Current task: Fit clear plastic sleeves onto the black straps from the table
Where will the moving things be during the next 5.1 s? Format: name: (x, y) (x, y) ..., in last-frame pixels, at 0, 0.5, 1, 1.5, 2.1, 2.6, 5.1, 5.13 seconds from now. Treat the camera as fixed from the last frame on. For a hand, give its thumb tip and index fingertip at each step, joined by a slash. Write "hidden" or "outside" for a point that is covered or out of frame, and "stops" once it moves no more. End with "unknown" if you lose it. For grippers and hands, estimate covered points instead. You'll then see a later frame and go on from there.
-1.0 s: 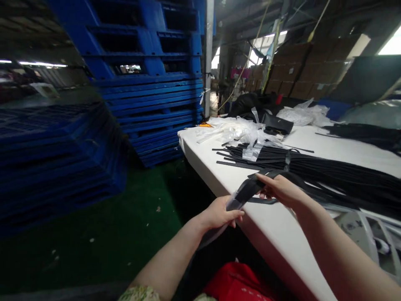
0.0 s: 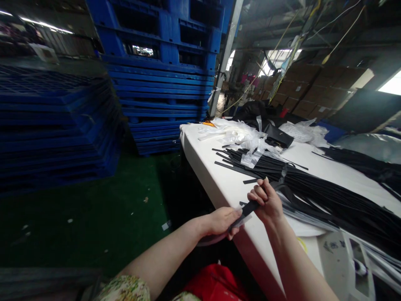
bundle of black straps in clear sleeves: (244, 212) (248, 208) (252, 203) (259, 194) (271, 188) (292, 173) outside hidden
left hand: (244, 208)/(242, 226) (246, 203)/(244, 221) (250, 199)/(245, 214) (253, 196)/(249, 213) (281, 182)/(272, 201) (348, 153)/(323, 180) unknown
right hand: (262, 179)/(260, 185) (268, 174)/(265, 178) (289, 160)/(283, 167) (300, 147)/(291, 155) (312, 154)/(292, 159) outside/(366, 103) unknown

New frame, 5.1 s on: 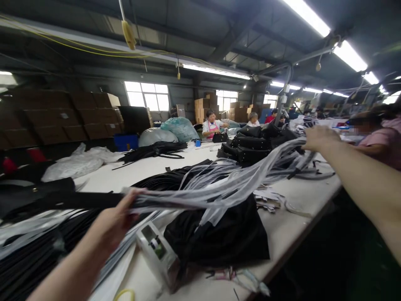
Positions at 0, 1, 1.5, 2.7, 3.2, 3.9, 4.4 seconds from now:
bundle of black straps in clear sleeves: (200, 199) (117, 263) (117, 263) (117, 263) (117, 263) hidden hidden
right hand: (291, 137)/(304, 145) (224, 267)/(223, 264) outside outside outside unknown

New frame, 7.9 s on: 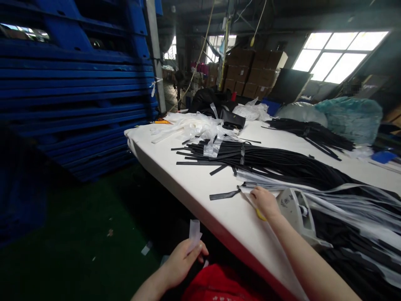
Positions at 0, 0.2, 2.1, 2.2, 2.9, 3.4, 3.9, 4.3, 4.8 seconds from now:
clear plastic sleeve: (194, 238) (193, 237) hidden (77, 247) (164, 236) (199, 246) (197, 248) (163, 237) (160, 235)
clear plastic sleeve: (249, 197) (251, 196) (101, 238) (72, 267) (174, 258) (203, 243) (200, 241) hidden hidden
right hand: (251, 193)/(251, 197) (253, 193)/(255, 195) (190, 272)/(184, 255) (180, 277)/(173, 260) (179, 260)/(185, 259) (204, 239)/(210, 244) (198, 241)/(207, 242) (218, 165)/(218, 166) unknown

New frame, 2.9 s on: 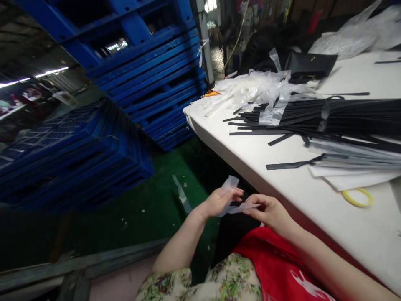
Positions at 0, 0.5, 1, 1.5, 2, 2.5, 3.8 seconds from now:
clear plastic sleeve: (227, 191) (261, 206) (258, 206) (225, 192) (222, 190) (220, 189) (235, 198)
clear plastic sleeve: (237, 208) (265, 204) (261, 202) hidden hidden hidden hidden
bunch of black straps: hidden hidden hidden hidden hidden (306, 118) (294, 163)
left hand: (234, 191)/(241, 196) (265, 200)/(278, 209) (272, 207)/(275, 216) (230, 190)/(237, 203) unknown
right hand: (243, 211)/(246, 212) (267, 201)/(273, 207) (259, 202)/(268, 205) (280, 132)/(280, 134) unknown

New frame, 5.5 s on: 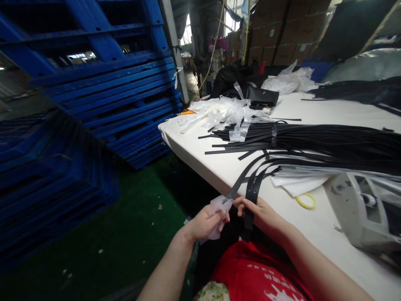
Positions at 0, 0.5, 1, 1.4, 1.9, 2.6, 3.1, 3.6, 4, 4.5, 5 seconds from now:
clear plastic sleeve: (217, 213) (224, 221) (224, 225) (224, 227) (230, 233) (231, 232) (234, 234) (229, 241) (234, 234) (231, 230) (230, 228)
bunch of black straps: (256, 180) (262, 182) (266, 184) (266, 183) (265, 184) (251, 184) (275, 184) (258, 187) (260, 186) (253, 187) (251, 184)
left hand: (227, 212)/(229, 223) (231, 218)/(232, 229) (234, 225)/(235, 235) (234, 223)/(237, 238) (239, 231)/(239, 242) (240, 224)/(239, 234) (244, 228)/(243, 238) (243, 218)/(245, 231) (252, 235)/(245, 235) (246, 218)/(244, 223) (243, 221)/(240, 235)
right hand: (242, 199)/(236, 208) (253, 196)/(246, 194) (250, 200)/(248, 197) (250, 202)/(246, 198) (248, 202)/(243, 199) (239, 202)/(237, 209) (313, 182)/(283, 190) (256, 197)/(242, 200) (259, 194)/(248, 191) (240, 209)/(243, 216) (244, 201)/(247, 211)

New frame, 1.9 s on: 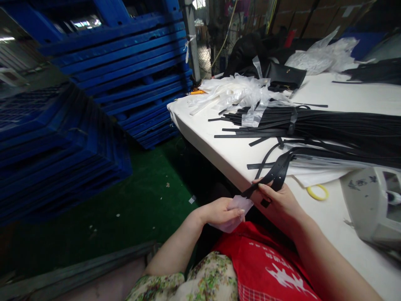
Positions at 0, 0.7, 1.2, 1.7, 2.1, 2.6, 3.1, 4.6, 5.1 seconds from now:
clear plastic sleeve: (236, 212) (236, 212) (239, 214) (234, 219) (239, 214) (236, 211) (235, 208) (233, 226) (237, 226)
bunch of black straps: (278, 171) (262, 170) (291, 171) (270, 173) (272, 172) (264, 173) (262, 169) (272, 181) (272, 179)
left hand: (245, 212)/(243, 221) (246, 205)/(244, 215) (250, 210)/(247, 218) (250, 201)/(250, 213) (258, 217)/(249, 216) (253, 201)/(250, 205) (249, 203)/(245, 215) (256, 200)/(255, 212) (263, 188)/(262, 201)
right hand: (258, 186)/(252, 183) (248, 185)/(245, 192) (342, 171)/(300, 177) (267, 183)/(250, 185) (269, 180)/(258, 177) (248, 192)/(250, 199) (252, 185)/(254, 195) (274, 159)/(273, 163) (272, 161)/(271, 165)

